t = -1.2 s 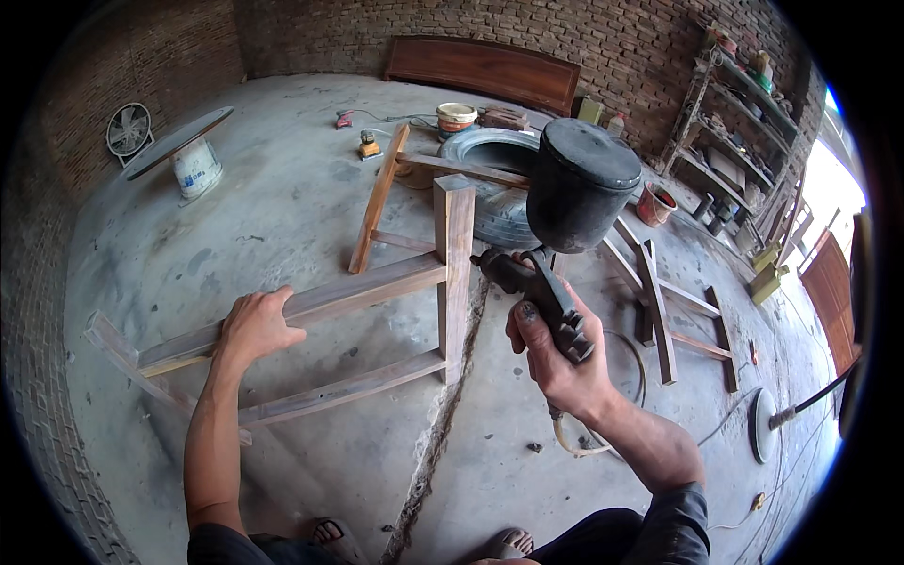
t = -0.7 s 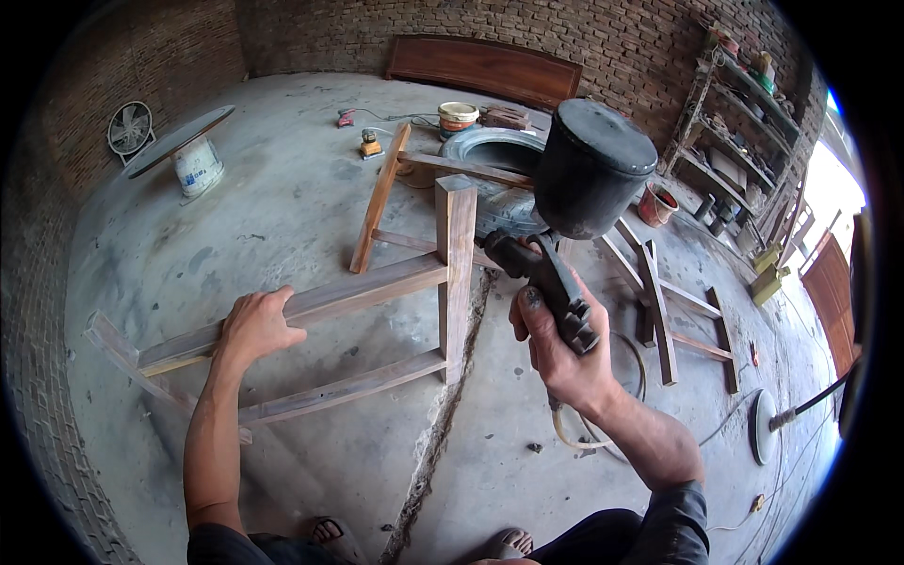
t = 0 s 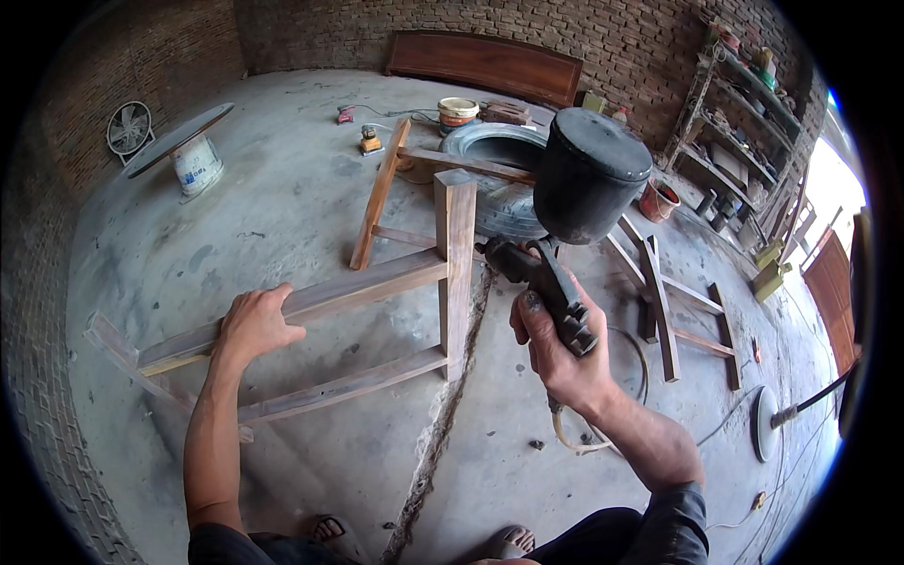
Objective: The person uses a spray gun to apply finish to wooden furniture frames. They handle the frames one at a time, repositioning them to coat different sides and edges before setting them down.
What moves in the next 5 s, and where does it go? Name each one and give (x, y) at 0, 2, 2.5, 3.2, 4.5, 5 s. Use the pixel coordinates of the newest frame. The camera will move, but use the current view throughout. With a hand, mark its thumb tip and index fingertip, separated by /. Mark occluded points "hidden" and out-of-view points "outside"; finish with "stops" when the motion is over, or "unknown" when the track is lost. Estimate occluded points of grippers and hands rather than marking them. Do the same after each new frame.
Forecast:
black spray gun with paint cup: (559, 243) (558, 229) (551, 253) (539, 266) (557, 231) (546, 264)
right hand: (520, 310)/(522, 263) (519, 297)/(521, 250) (512, 317)/(512, 271) (505, 332)/(505, 285) (517, 299)/(521, 251) (509, 328)/(512, 281)

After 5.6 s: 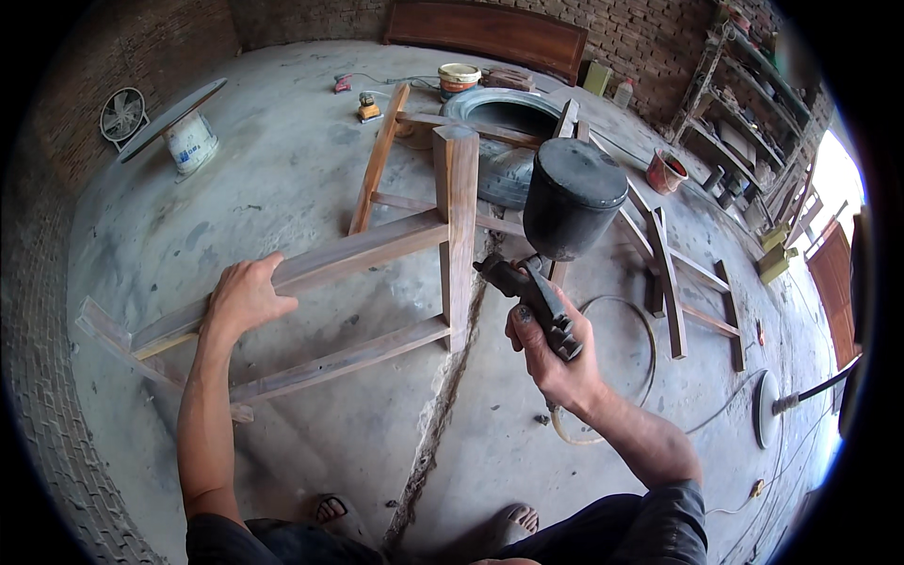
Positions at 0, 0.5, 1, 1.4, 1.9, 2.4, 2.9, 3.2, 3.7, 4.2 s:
black spray gun with paint cup: (548, 258) (543, 261) (541, 262) (547, 246) (575, 183) (542, 272) (552, 338) (543, 372) (532, 390) (521, 388)
wooden furniture frame with two rails: (335, 261) (335, 260) (335, 260) (333, 260) (335, 260) (311, 262) (292, 266) (275, 276) (272, 265) (299, 295)
left hand: (283, 302)/(278, 262) (284, 301)/(277, 264) (283, 300)/(277, 261) (283, 301)/(276, 264) (284, 301)/(278, 260) (280, 291)/(273, 245) (285, 283)/(277, 242) (291, 283)/(285, 242) (239, 230)/(242, 247) (244, 326)/(225, 303)
right hand: (514, 321)/(515, 274) (509, 322)/(511, 276) (510, 321)/(512, 276) (513, 312)/(515, 262) (530, 255)/(532, 205) (515, 325)/(517, 283) (535, 393)/(531, 352) (534, 409)/(528, 382) (528, 430)/(521, 399) (507, 431)/(501, 399)

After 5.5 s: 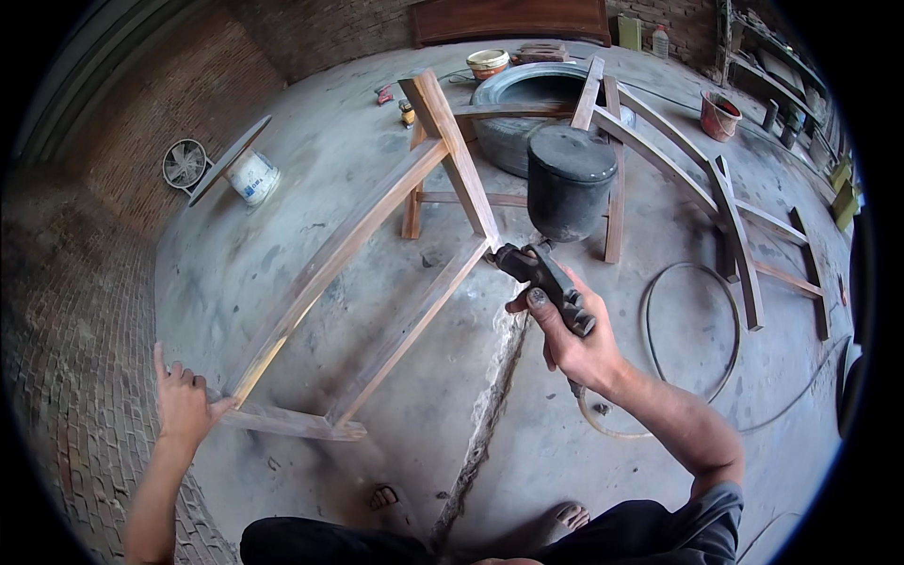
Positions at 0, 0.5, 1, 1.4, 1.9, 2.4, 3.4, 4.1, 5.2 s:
black spray gun with paint cup: (554, 246) (448, 257) (370, 294) (379, 293) (350, 329) (352, 323) (357, 318) (346, 324) (362, 308)
wooden furniture frame with two rails: (336, 257) (308, 269) (306, 274) (311, 280) (302, 282) (305, 282) (307, 284) (304, 286) (311, 281)
left hand: (219, 396)/(193, 390) (153, 339)/(162, 341) (159, 339)/(168, 338) (156, 354)/(168, 347) (153, 355)/(166, 346) (149, 359)/(164, 348) stops
right hand: (529, 300)/(524, 265) (428, 308)/(426, 277) (346, 345)/(350, 305) (360, 353)/(364, 314) (338, 387)/(336, 349) (338, 382)/(336, 343) (346, 376)/(341, 335) (340, 388)/(331, 344) (348, 370)/(349, 327)

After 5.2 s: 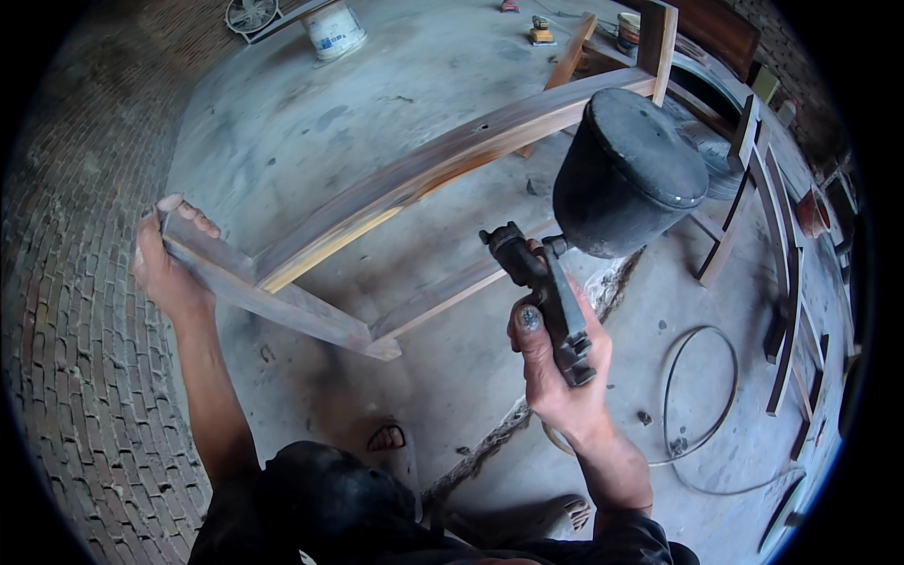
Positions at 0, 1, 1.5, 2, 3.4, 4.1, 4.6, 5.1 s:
black spray gun with paint cup: (576, 242) (554, 260) (497, 285) (513, 280) (383, 338) (404, 339) (457, 322) (524, 303)
wooden furniture frame with two rails: (446, 160) (433, 166) (419, 175) (407, 183) (362, 211) (367, 206) (390, 193) (401, 190)
left hand: (148, 217)/(176, 200) (151, 213)/(178, 195) (153, 210)/(182, 194) stops
right hand: (519, 319)/(535, 256) (505, 333)/(517, 272) (448, 378)/(459, 309) (460, 367)/(479, 303) (357, 431)/(363, 359) (372, 429)/(370, 358) (410, 413)/(422, 344) (458, 382)/(485, 317)

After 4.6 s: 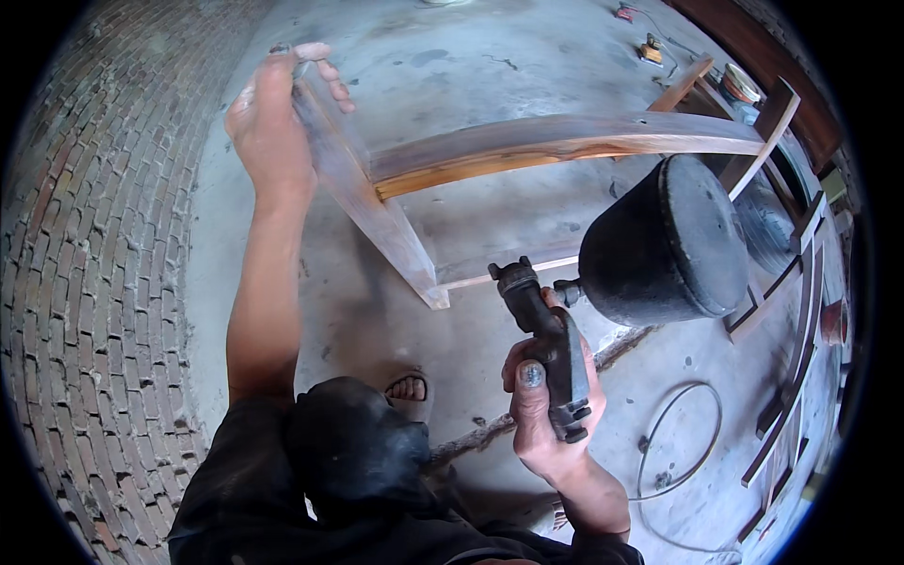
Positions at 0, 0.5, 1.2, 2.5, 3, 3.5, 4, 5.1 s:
black spray gun with paint cup: (593, 288) (649, 291) (541, 292) (652, 290) (652, 284) (533, 303) (577, 314) (678, 290)
wooden furniture frame with two rails: (558, 144) (564, 145) (544, 148) (569, 141) (565, 141) (545, 144) (568, 141) (585, 132)
left hand: (285, 55)/(325, 54) (282, 56)/(320, 56) (284, 58)/(325, 56) (277, 56)/(312, 54) (279, 56)/(315, 52) (289, 54)/(326, 54) (282, 59)/(316, 57) (253, 69)/(292, 63)
right hand: (516, 368)/(547, 299) (570, 348)/(606, 292) (465, 385)/(495, 309) (574, 351)/(603, 292) (576, 341)/(604, 287) (463, 393)/(488, 318) (507, 390)/(532, 323) (618, 348)/(640, 292)

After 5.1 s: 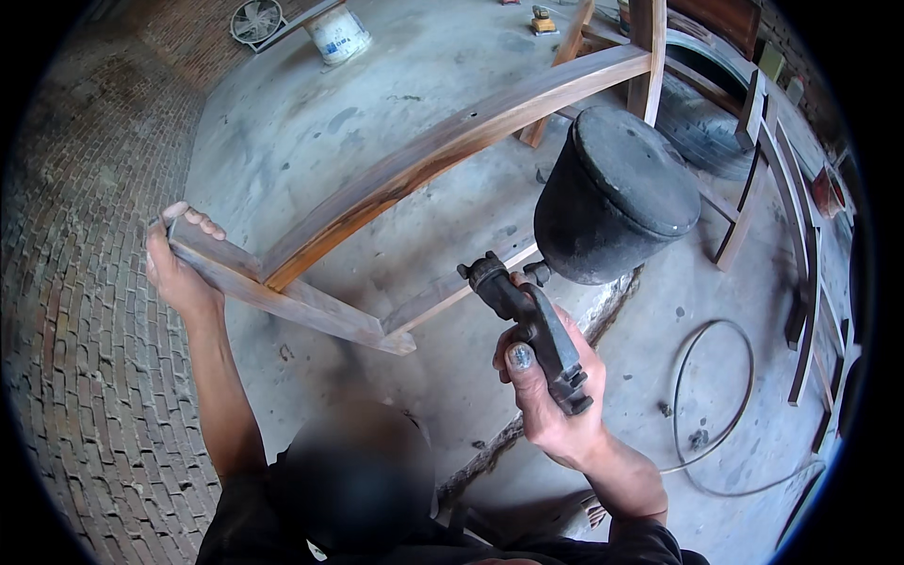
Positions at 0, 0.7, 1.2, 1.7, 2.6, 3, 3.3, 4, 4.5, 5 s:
black spray gun with paint cup: (565, 268) (608, 239) (572, 250) (607, 229) (589, 229) (590, 230) (561, 248) (595, 233) (582, 237) (502, 272)
wooden furniture frame with two rails: (445, 147) (445, 148) (443, 148) (441, 147) (439, 148) (438, 148) (440, 149) (439, 150) (430, 157) (413, 168)
right hand: (507, 355)/(521, 288) (544, 317)/(561, 254) (515, 340)/(528, 273) (544, 308)/(560, 248) (535, 313)/(547, 249) (532, 312)/(547, 249) (507, 340)/(520, 274) (534, 313)/(550, 254) (525, 319)/(538, 260) (453, 370)/(464, 299)

